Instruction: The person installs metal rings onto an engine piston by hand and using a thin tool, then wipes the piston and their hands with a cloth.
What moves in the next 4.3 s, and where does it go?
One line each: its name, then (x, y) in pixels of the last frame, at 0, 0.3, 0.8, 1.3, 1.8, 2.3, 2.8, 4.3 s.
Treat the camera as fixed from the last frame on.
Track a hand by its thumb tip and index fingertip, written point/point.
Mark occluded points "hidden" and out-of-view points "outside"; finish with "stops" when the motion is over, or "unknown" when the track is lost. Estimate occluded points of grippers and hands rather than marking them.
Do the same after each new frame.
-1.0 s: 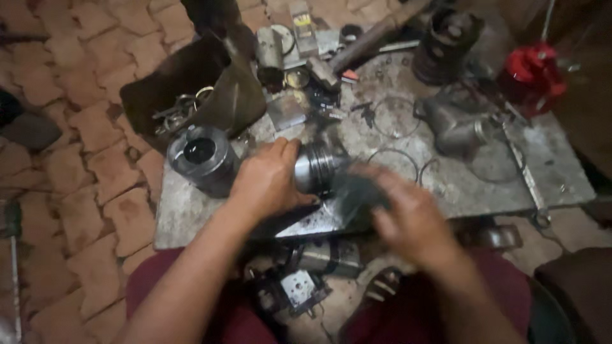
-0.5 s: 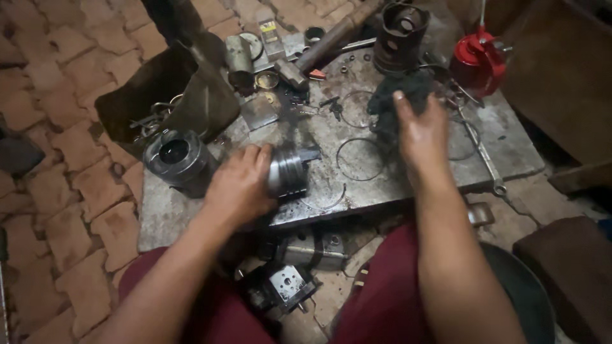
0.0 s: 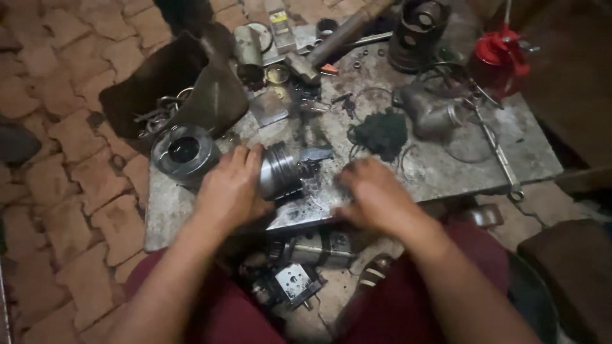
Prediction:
grooved metal engine piston: (272, 172) (274, 172) (294, 180) (298, 172) (297, 168) (297, 169) (297, 170) (306, 169)
thin curved piston ring segment: (341, 193) (336, 187) (326, 176) (323, 181) (323, 178) (321, 173) (324, 169) (337, 149)
left hand: (267, 205)/(257, 146) (263, 207)/(258, 149) (285, 214)/(281, 155) (292, 204)/(282, 154) (292, 198)/(285, 144) (293, 195)/(288, 140) (294, 196)/(289, 143) (304, 195)/(292, 143)
right hand: (340, 211)/(341, 179) (333, 214)/(328, 206) (334, 185)/(345, 182) (324, 191)/(330, 196) (327, 189)/(323, 206) (325, 181)/(319, 197) (325, 175)/(323, 192) (339, 153)/(350, 162)

